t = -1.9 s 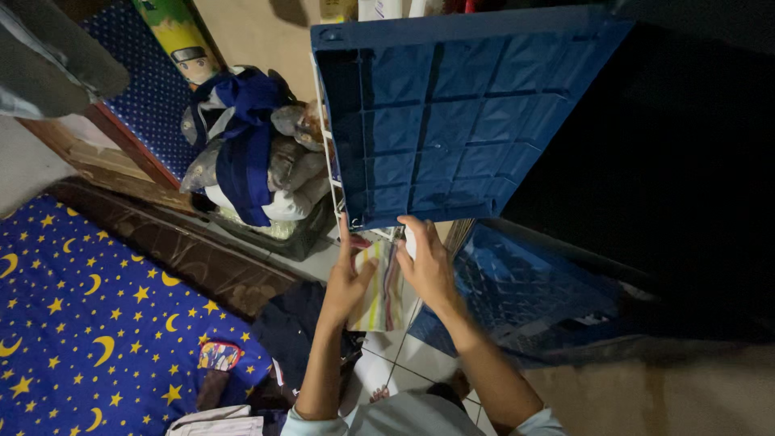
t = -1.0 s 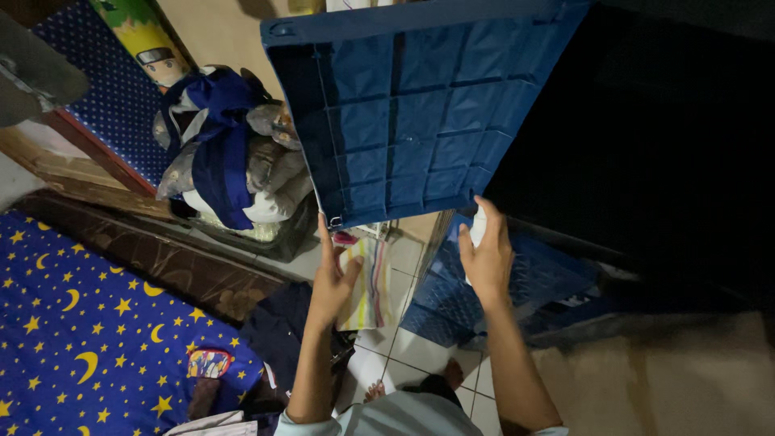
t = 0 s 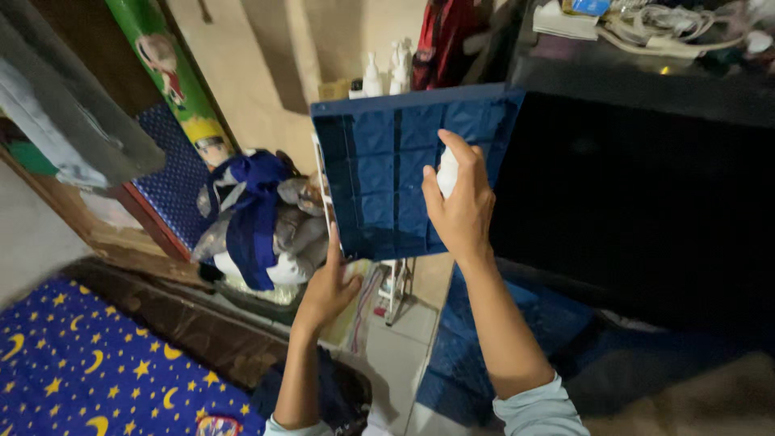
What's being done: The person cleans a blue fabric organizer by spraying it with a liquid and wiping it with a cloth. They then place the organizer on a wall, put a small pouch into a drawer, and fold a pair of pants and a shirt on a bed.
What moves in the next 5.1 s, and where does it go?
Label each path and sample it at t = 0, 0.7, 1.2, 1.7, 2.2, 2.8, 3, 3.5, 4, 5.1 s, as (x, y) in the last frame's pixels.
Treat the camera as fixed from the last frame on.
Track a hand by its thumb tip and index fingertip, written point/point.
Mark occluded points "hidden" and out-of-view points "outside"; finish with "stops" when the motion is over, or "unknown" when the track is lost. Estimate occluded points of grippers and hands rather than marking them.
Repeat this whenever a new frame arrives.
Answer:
small white spray bottle: (448, 179) (465, 161) (480, 229) (517, 247) (531, 228) (530, 219) stops
striped cleaning cloth: (351, 309) (354, 311) (388, 311) (431, 313) (480, 280) (461, 257) (443, 203) (329, 124) (432, 106) (374, 142)
left hand: (359, 278)/(327, 224) (357, 282)/(320, 220) (394, 289)/(375, 234) (429, 296)/(418, 252) (466, 269)/(465, 242) (450, 246)/(440, 219) (415, 217)/(391, 189) (325, 172)/(311, 155) (327, 169)/(316, 145) (332, 168)/(317, 136)
right hand: (428, 172)/(450, 137) (445, 150)/(464, 105) (465, 219)/(477, 190) (506, 237)/(532, 194) (514, 229)/(553, 184) (465, 279)/(475, 240) (455, 223)/(457, 191) (330, 123)/(324, 87) (440, 109)/(441, 74) (377, 172)/(363, 144)

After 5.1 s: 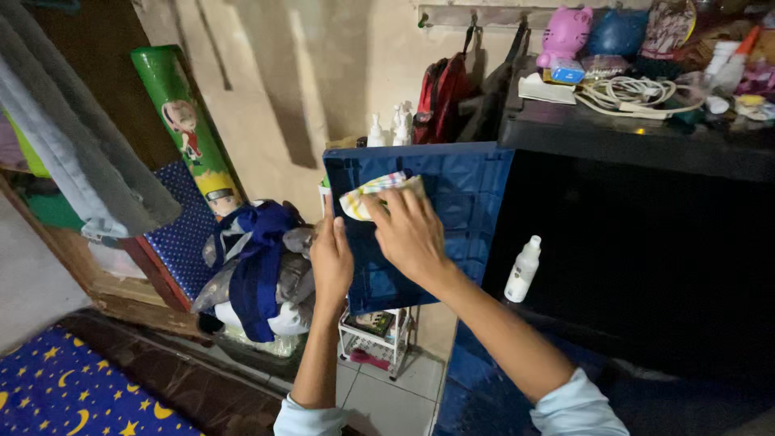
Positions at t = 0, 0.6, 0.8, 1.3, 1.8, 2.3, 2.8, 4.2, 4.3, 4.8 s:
striped cleaning cloth: (378, 197) (382, 200) (400, 198) (400, 210) (382, 224) (433, 205) (443, 204) (447, 204) (459, 193) (470, 191)
right hand: (381, 225)/(368, 199) (379, 217)/(372, 200) (402, 219)/(393, 205) (365, 221)/(355, 203) (356, 217)/(357, 207) (440, 205)/(421, 186) (448, 209)/(434, 193) (447, 223)/(430, 200) (465, 215)/(455, 194) (484, 209)/(468, 187)

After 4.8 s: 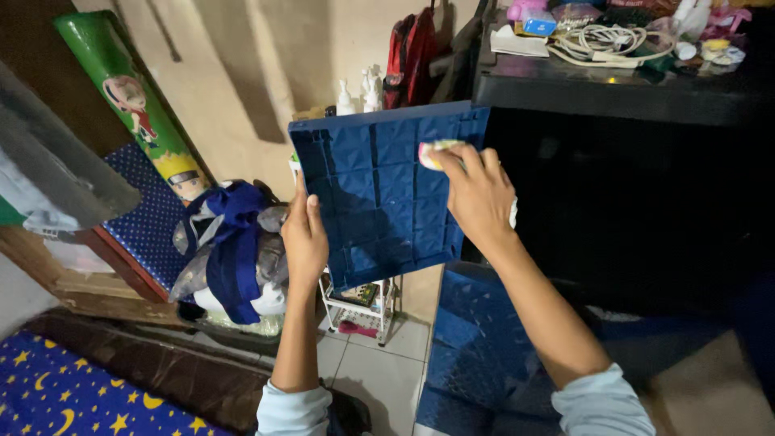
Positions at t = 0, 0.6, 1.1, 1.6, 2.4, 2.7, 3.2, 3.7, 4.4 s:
striped cleaning cloth: (440, 155) (436, 145) (435, 143) (439, 146) (431, 146) (437, 162) (446, 167) (484, 169) (469, 161)
right hand: (455, 173)/(437, 151) (441, 160)/(426, 143) (442, 153)/(431, 141) (448, 159)/(441, 141) (442, 156)/(433, 135) (447, 176)/(433, 160) (451, 164)/(446, 161) (492, 169)/(483, 145) (468, 172)/(464, 148)

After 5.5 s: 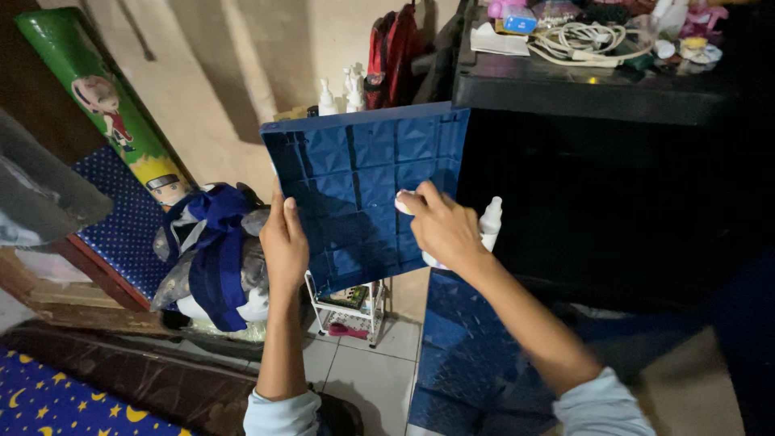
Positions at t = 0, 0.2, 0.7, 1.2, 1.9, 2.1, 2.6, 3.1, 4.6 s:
striped cleaning cloth: (414, 212) (432, 206) (423, 209) (395, 220) (372, 215) (387, 215) (386, 210) (417, 212) (418, 194)
right hand: (417, 217)/(406, 198) (433, 208)/(422, 195) (429, 217)/(416, 198) (400, 227)/(387, 213) (379, 223)/(365, 205) (395, 224)/(380, 209) (392, 222)/(377, 208) (417, 215)/(401, 196) (421, 188)/(411, 173)

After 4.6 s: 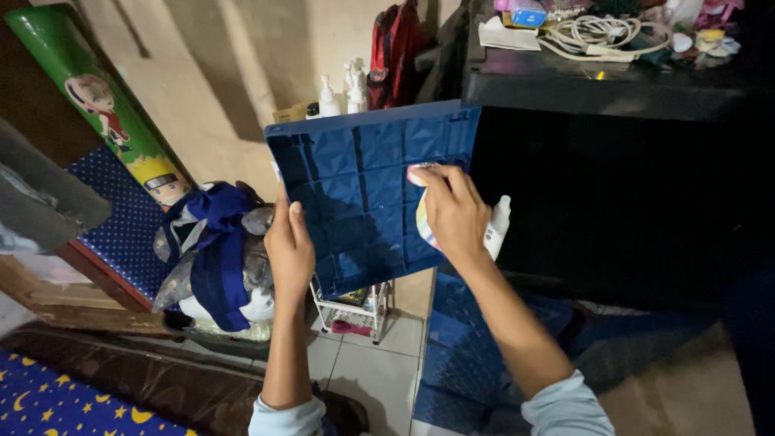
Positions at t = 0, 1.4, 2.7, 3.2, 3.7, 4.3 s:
striped cleaning cloth: (425, 197) (346, 223) (350, 215) (368, 273) (359, 265) (328, 273)
left hand: (295, 207)/(283, 186) (296, 207)/(279, 176) (297, 209)/(283, 180) (316, 268)/(303, 246) (316, 268)/(305, 249) (313, 276)/(305, 247)
right hand: (428, 190)/(417, 175) (352, 221)/(331, 205) (358, 228)/(348, 215) (361, 264)/(347, 248) (356, 256)/(350, 247) (331, 269)/(321, 257)

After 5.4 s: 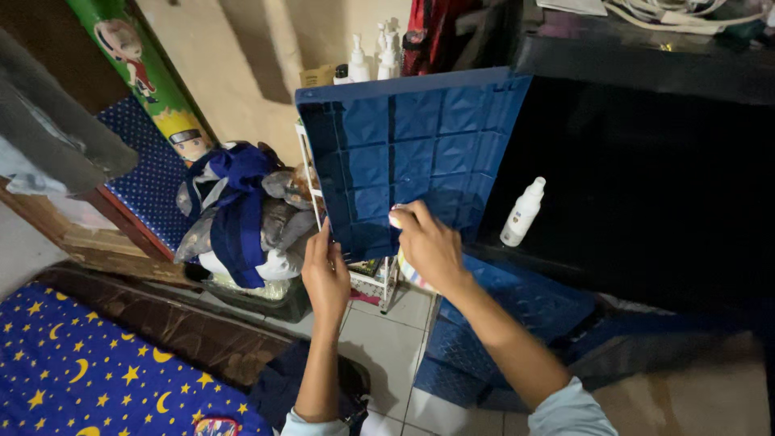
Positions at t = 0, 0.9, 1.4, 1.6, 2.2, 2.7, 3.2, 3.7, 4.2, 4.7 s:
striped cleaning cloth: (411, 254) (462, 245) (458, 262) (442, 263) (457, 266) (465, 284) (456, 274) (449, 275) (443, 267) (440, 266)
right hand: (405, 230)/(395, 217) (459, 223)/(452, 208) (453, 237)/(445, 227) (442, 241)/(432, 229) (448, 244)/(445, 236) (458, 257)/(447, 245) (447, 253)/(436, 247) (446, 259)/(440, 246) (447, 253)/(440, 244) (437, 250)/(433, 244)

